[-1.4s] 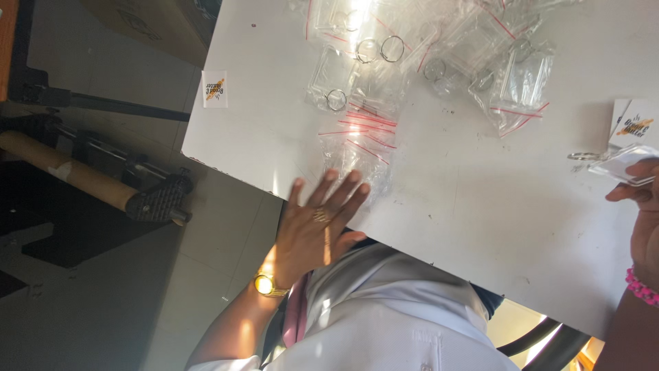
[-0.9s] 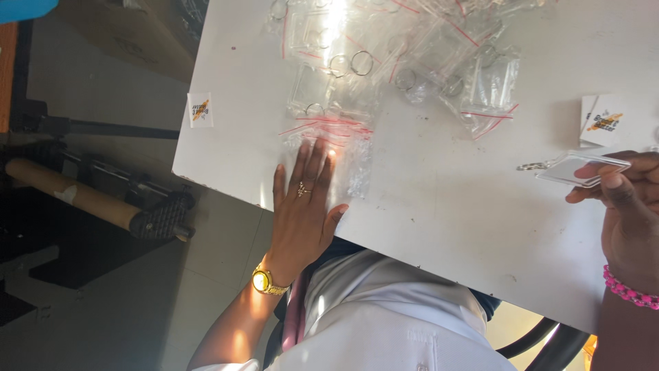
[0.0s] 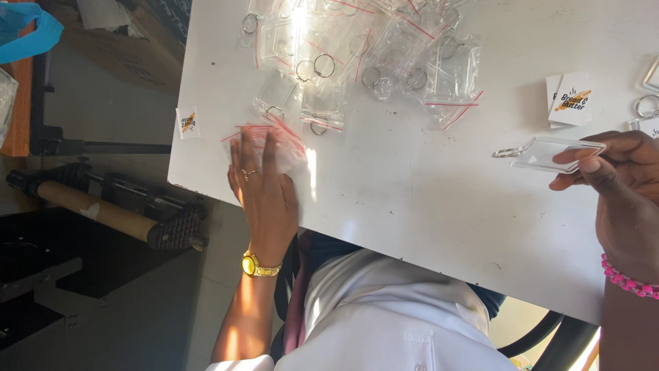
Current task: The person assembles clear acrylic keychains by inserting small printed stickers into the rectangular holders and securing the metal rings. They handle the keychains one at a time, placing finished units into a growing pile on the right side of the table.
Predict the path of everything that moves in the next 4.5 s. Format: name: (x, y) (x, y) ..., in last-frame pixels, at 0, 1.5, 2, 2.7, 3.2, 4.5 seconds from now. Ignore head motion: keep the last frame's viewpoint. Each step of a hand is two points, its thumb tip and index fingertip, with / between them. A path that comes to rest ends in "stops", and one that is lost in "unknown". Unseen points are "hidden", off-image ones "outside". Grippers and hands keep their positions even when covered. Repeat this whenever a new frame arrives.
stack of empty zip bags: (270, 155) (256, 159) (262, 158) (251, 169) stops
clear acrylic keychain holder with ring: (554, 156) (558, 152) (564, 153) (551, 128) (550, 125) (568, 156)
left hand: (278, 177)/(272, 134) (287, 161)/(232, 137) (292, 174)/(259, 130) (543, 136)/(535, 107) (542, 120)/(544, 94) (574, 179)/(579, 122)
right hand: (588, 155)/(587, 154) (595, 155)/(594, 150) (599, 155)/(594, 156) (581, 147)/(591, 134) (576, 153)/(578, 147) (550, 182)/(586, 149)

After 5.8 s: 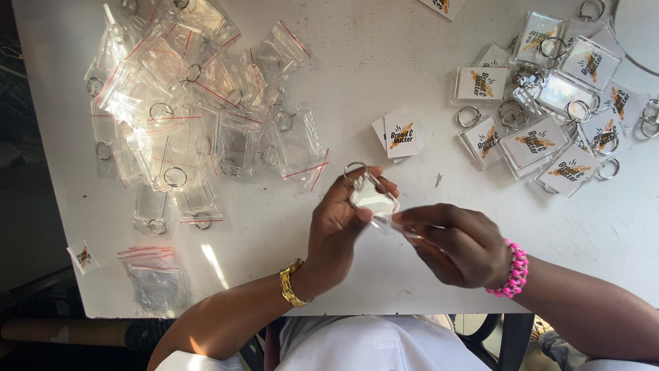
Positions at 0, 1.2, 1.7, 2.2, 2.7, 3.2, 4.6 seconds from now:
clear acrylic keychain holder with ring: (374, 198) (339, 178) (337, 191) (323, 200) (334, 201) (348, 209) (331, 180)
clear acrylic cover plate: (402, 229) (527, 104) (478, 150) (432, 193) (444, 184) (440, 202) (453, 164)
printed logo sticker: (443, 5) (443, 5) (425, 27) (381, 195) (394, 182) (401, 201) (363, 174)
printed logo sticker: hidden hidden hidden hidden hidden (403, 200) (407, 136)
left hand: (368, 209)/(379, 172) (349, 171)/(358, 157) (348, 182)/(361, 171) (376, 207)/(366, 175) (369, 192)/(371, 189) (388, 209)/(390, 199) (355, 175)/(362, 178)
right hand: (413, 232)/(422, 242) (487, 97)/(482, 100) (424, 51)/(448, 16) (389, 199)/(398, 187) (398, 192)/(415, 164) (393, 202)/(402, 203) (419, 157)/(436, 130)

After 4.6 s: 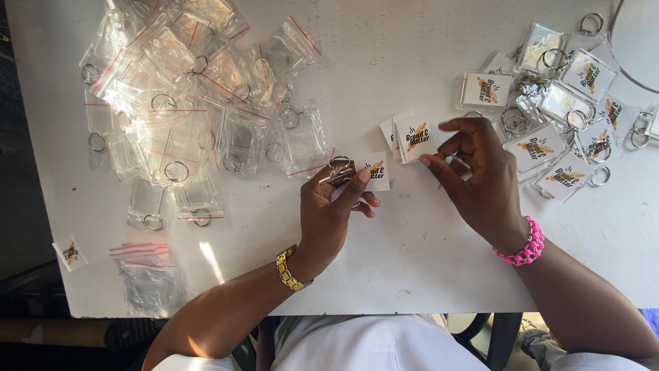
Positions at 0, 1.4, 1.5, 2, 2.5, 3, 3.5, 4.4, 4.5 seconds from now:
clear acrylic keychain holder with ring: (339, 177) (372, 178) (377, 183) (384, 199) (394, 203) (407, 198) (412, 204) (398, 189) (397, 189)
clear acrylic cover plate: (460, 165) (444, 212) (443, 212) (445, 209) (440, 207) (450, 199) (453, 201) (440, 204) (437, 205)
printed logo sticker: (372, 172) (393, 214) (389, 211) (387, 204) (393, 207) (404, 203) (412, 208) (399, 192) (398, 192)
left hand: (364, 173)/(369, 176) (357, 177)/(385, 172) (357, 184)/(387, 172) (380, 200)/(397, 176) (374, 192)/(403, 173) (379, 198)/(396, 186) (388, 203)/(397, 200) (395, 209)/(386, 198) (396, 209)/(386, 195)
right hand: (427, 157)/(444, 131) (396, 214)/(397, 206) (397, 211)/(398, 195) (397, 204)/(409, 179) (395, 201)/(400, 199) (405, 195)/(415, 204) (400, 200)/(425, 210) (405, 204)/(405, 215) (402, 203)/(402, 213)

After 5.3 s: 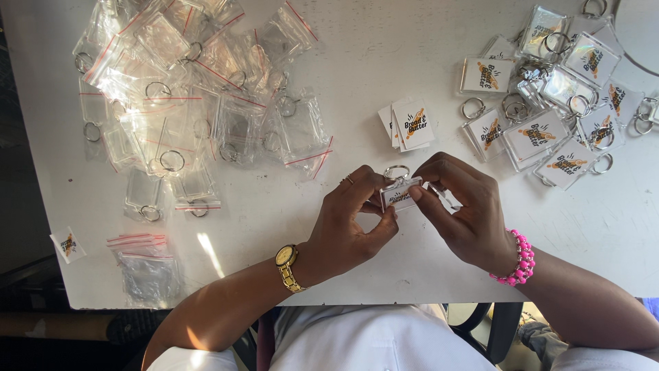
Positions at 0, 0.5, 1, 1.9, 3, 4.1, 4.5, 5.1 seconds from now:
clear acrylic keychain holder with ring: (402, 195) (399, 195) (379, 164) (397, 182) (393, 181) (395, 186) (397, 198) (413, 179)
clear acrylic cover plate: (445, 198) (442, 203) (439, 185) (407, 165) (405, 186) (396, 187) (397, 198) (413, 179)
printed logo sticker: (402, 196) (399, 195) (380, 164) (397, 183) (394, 182) (395, 187) (397, 199) (413, 180)
left hand: (393, 211)/(394, 191) (396, 204)/(395, 195) (379, 173)/(376, 150) (391, 189)/(403, 177) (373, 178)/(397, 171) (392, 191)/(395, 189) (395, 197)/(399, 196) (391, 194)/(392, 188)
right hand: (414, 184)/(414, 191) (413, 186)/(409, 196) (424, 200)/(421, 174) (407, 186)/(421, 147) (417, 192)/(429, 160) (405, 190)/(407, 171) (410, 191)/(413, 189) (426, 177)/(426, 164)

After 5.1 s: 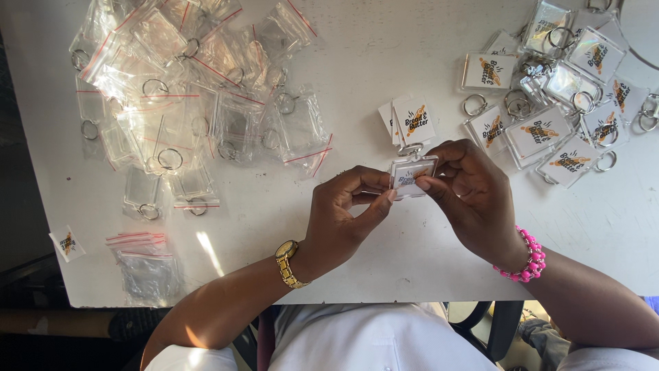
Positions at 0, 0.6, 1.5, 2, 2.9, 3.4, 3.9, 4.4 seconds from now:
clear acrylic keychain holder with ring: (413, 177) (417, 187) (416, 177) (399, 175) (391, 167) (391, 168) (395, 174) (404, 181)
clear acrylic cover plate: (413, 177) (417, 187) (416, 177) (399, 175) (391, 167) (391, 168) (395, 174) (404, 181)
printed logo sticker: (413, 178) (417, 188) (416, 178) (399, 175) (391, 167) (391, 168) (395, 174) (404, 181)
left hand: (391, 192)/(392, 186) (400, 202)/(395, 195) (396, 197)/(398, 181) (382, 185)/(383, 177) (377, 187)/(375, 178) (375, 185)/(373, 179) (383, 190)/(381, 182) (385, 199)/(387, 191)
right hand: (426, 176)/(427, 163) (421, 185)/(425, 167) (412, 188)/(416, 155) (404, 192)/(422, 155) (412, 199)/(411, 211) (418, 190)/(422, 195) (413, 193)/(417, 195) (413, 194)/(410, 183)

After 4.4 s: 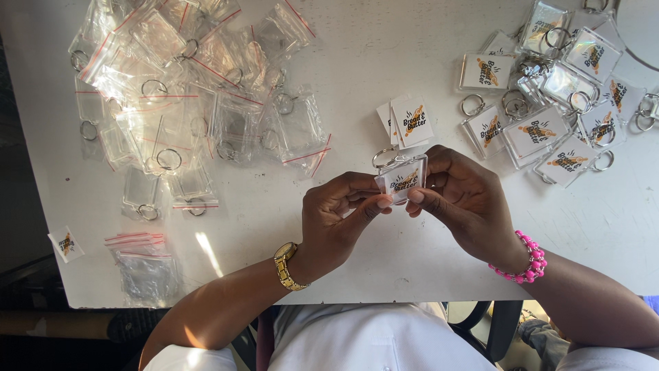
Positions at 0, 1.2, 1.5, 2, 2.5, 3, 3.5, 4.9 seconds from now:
clear acrylic keychain holder with ring: (403, 179) (408, 186) (396, 185) (386, 181) (395, 180) (393, 180) (394, 181) (392, 199)
clear acrylic cover plate: (403, 179) (408, 186) (396, 185) (386, 181) (395, 180) (393, 180) (394, 181) (392, 199)
printed logo sticker: (403, 179) (408, 186) (396, 185) (386, 181) (395, 180) (393, 180) (394, 181) (393, 200)
left hand: (384, 198)/(386, 190) (392, 201)/(385, 166) (383, 188)/(381, 172) (371, 169)/(382, 156) (377, 183)/(389, 157) (390, 196)/(385, 159) (385, 197)/(382, 159) (384, 200)/(385, 193)
right hand: (411, 193)/(409, 182) (406, 203)/(419, 171) (425, 190)/(416, 179) (418, 185)/(423, 180) (411, 182)/(426, 189) (406, 190)/(421, 196) (412, 188)/(422, 203) (401, 204)/(411, 202)

